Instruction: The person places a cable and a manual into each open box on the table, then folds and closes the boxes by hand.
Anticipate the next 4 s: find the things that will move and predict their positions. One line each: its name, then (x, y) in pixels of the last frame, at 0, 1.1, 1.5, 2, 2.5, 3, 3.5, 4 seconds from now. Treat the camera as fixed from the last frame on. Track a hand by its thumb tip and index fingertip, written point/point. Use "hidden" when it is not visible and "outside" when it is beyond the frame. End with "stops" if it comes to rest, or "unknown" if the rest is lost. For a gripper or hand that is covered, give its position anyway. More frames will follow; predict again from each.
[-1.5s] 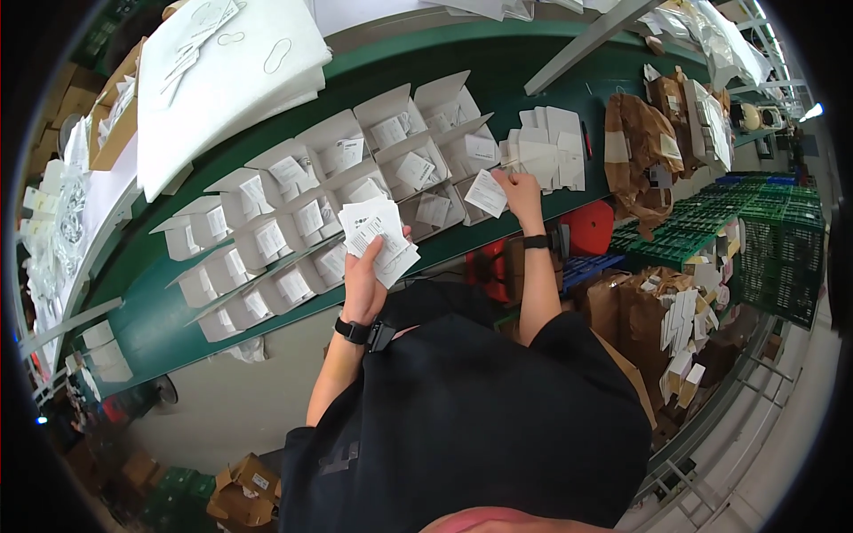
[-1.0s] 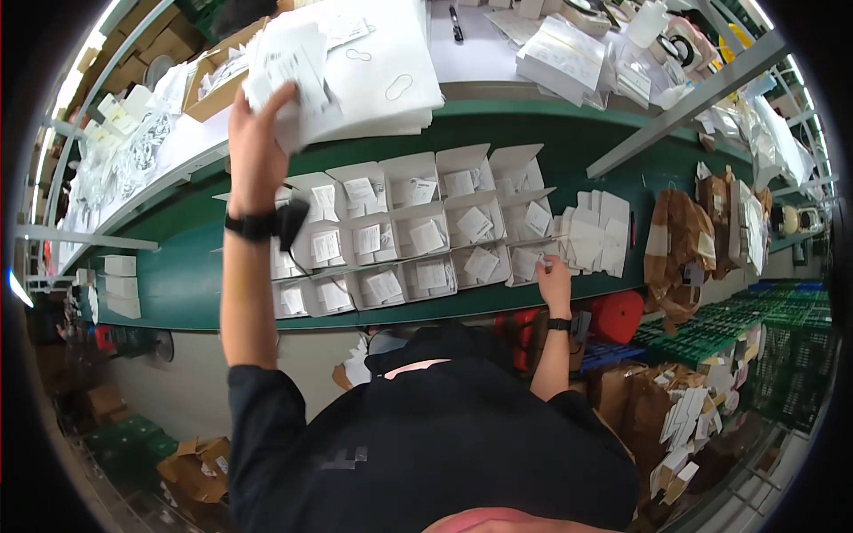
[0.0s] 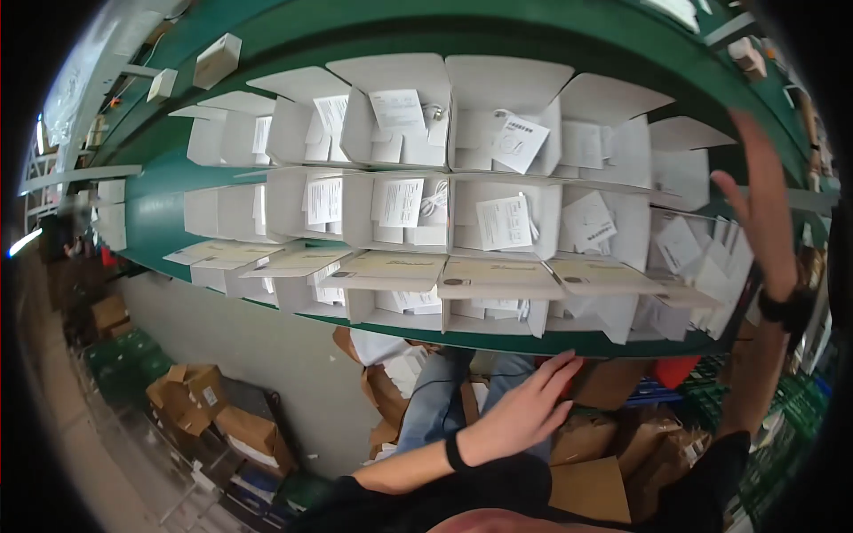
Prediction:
single white paper manual: (616, 278) (616, 278) (616, 278) (609, 238) hidden hidden hidden hidden
group of six filled white boxes: (633, 224) (635, 204) (638, 179) (633, 155) (665, 122) (634, 99) stops
group of six filled white boxes: (450, 213) (450, 213) (450, 213) (450, 213) (450, 213) (450, 213) (450, 213) (471, 228)
left hand: (572, 401)/(578, 358) (615, 302)/(615, 259) (613, 278)/(612, 237) (618, 230)/(617, 200) (589, 51)/(572, 33) (650, 138)/(633, 97) (459, 349)/(429, 329) (446, 313)/(445, 291)
right hand: (726, 166)/(734, 111) (760, 254)/(766, 224) (651, 63)/(645, 34) (682, 59)/(681, 54) (741, 78)/(741, 80) (683, 206)/(679, 190) (611, 95)/(606, 76) (498, 122)/(513, 112)

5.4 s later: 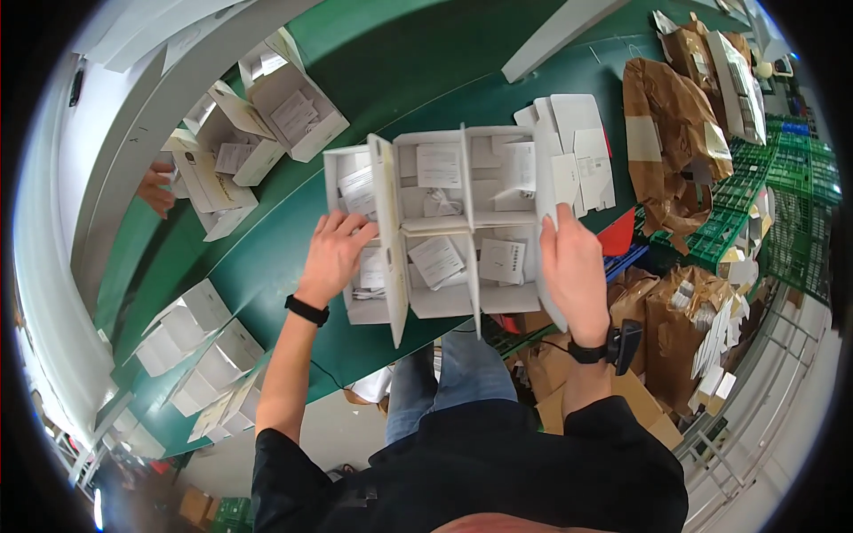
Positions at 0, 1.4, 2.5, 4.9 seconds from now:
group of six filled white boxes: (440, 227) (411, 37) (306, 302) (306, 302)
group of six filled white boxes: (207, 366) (207, 366) (238, 382) hidden
left hand: (353, 244)/(374, 230) (308, 79)/(308, 65) (286, 405)/(263, 398) (287, 115)/(278, 100)
right hand: (548, 221)/(556, 219) outside (171, 321)/(169, 304) (456, 29)/(455, 16)

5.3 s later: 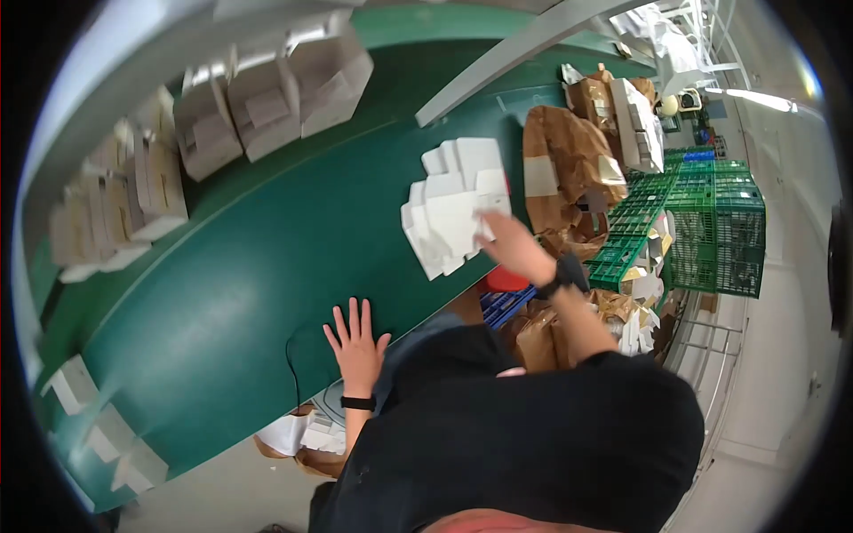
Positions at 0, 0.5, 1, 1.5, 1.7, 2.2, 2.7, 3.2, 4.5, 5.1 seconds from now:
group of six filled white boxes: (267, 100) (267, 100) (267, 100) (267, 100) (267, 100) (267, 100) (267, 100) (267, 100) (169, 120) (179, 160)
white folding cardboard box: (453, 220) (447, 219) (447, 350) (428, 361) (377, 371) (405, 328) (412, 299) (368, 292) (279, 368) (279, 368)
left hand: (384, 333)/(364, 304) (365, 324)/(345, 311) (438, 403)/(427, 364) (442, 374)/(399, 356) (394, 383)/(368, 368) (426, 356)/(410, 376) (451, 327)/(445, 330) (384, 340)/(363, 359) (281, 398)/(256, 416) (266, 392)/(243, 400)
right hand: (472, 243)/(471, 216) (457, 224)/(453, 191) (488, 326)/(473, 321) (464, 360)/(436, 347) (453, 367)/(444, 356) (443, 341)/(435, 318) (435, 318)/(415, 277) (424, 317)/(424, 301) (157, 74)/(148, 69) (231, 147)/(187, 128)

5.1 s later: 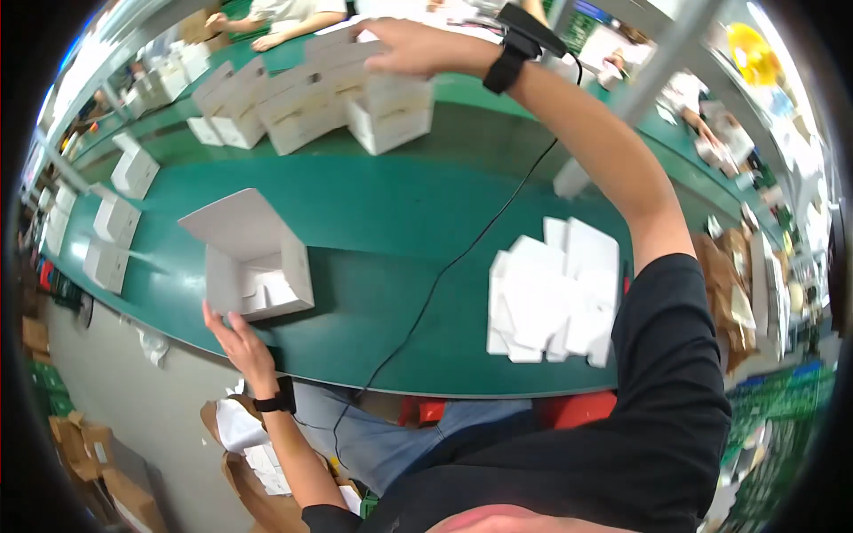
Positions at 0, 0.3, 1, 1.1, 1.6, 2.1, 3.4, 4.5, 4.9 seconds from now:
group of six filled white boxes: (333, 96) (282, 96) stops
white folding cardboard box: (536, 293) (536, 293) (563, 316) (443, 334) (379, 380) (440, 361) (355, 218) (239, 213) (239, 213)
white folding cardboard box: hidden hidden hidden (549, 307) (549, 307) (549, 307) (549, 307) (484, 334) (411, 398)
left hand: (229, 316)/(207, 303) (333, 373)/(308, 351) (422, 380)/(419, 346) (415, 387)/(412, 354) (367, 429)/(356, 397) (405, 400)/(352, 353) (318, 247)/(279, 232) (386, 396)/(407, 346) (403, 385)/(386, 343)
right hand: (368, 58)/(348, 28) (554, 280)/(527, 201) (588, 313)/(579, 287) (557, 366)/(545, 344) (462, 427)/(453, 396) (481, 398)/(520, 336) (365, 305)/(333, 279) (541, 330)/(531, 299) (467, 389)/(447, 342)

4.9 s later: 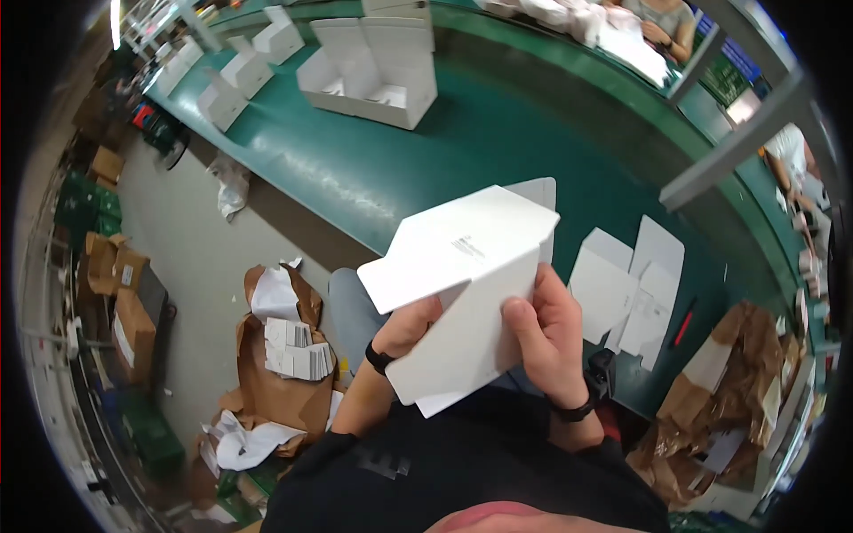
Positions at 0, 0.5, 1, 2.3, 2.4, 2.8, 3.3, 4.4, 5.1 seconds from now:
white folding cardboard box: (460, 293) (475, 258) (473, 248) (461, 84) stops
white folding cardboard box: (626, 290) (626, 290) (626, 290) (626, 290) (626, 290) (591, 290) (491, 278) (515, 276) (512, 271)
left hand: (459, 279)/(460, 245) (457, 284)/(458, 253) (490, 310)/(502, 261) (418, 202)/(406, 168) (422, 199)/(412, 167) (452, 264)/(453, 227) (359, 285)/(385, 261) (451, 269)/(430, 224) (501, 345)/(536, 287)
right hand: (516, 301)/(518, 254) (492, 326)/(537, 252) (518, 307)/(546, 240) (532, 193)/(526, 154) (589, 279)/(595, 224) (583, 286)/(598, 252) (494, 304)/(491, 289) (486, 350)/(555, 274) (532, 409)/(574, 238)

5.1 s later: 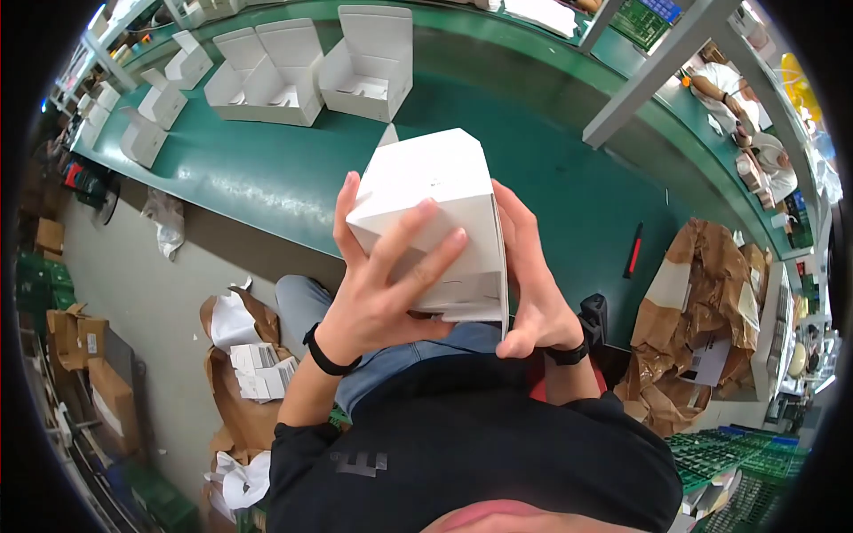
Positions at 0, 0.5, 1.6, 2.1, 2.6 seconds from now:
white folding cardboard box: (429, 227) (470, 235) (332, 171) (343, 154) (202, 160)
left hand: (448, 309)/(464, 240) (467, 324)/(489, 258) (321, 226)/(304, 199) (380, 219)/(359, 199) (229, 191)/(218, 182)
right hand: (493, 363)/(494, 186) (475, 302)/(515, 174) (387, 106)/(373, 97) (385, 93)/(365, 95) (398, 103)/(395, 93)

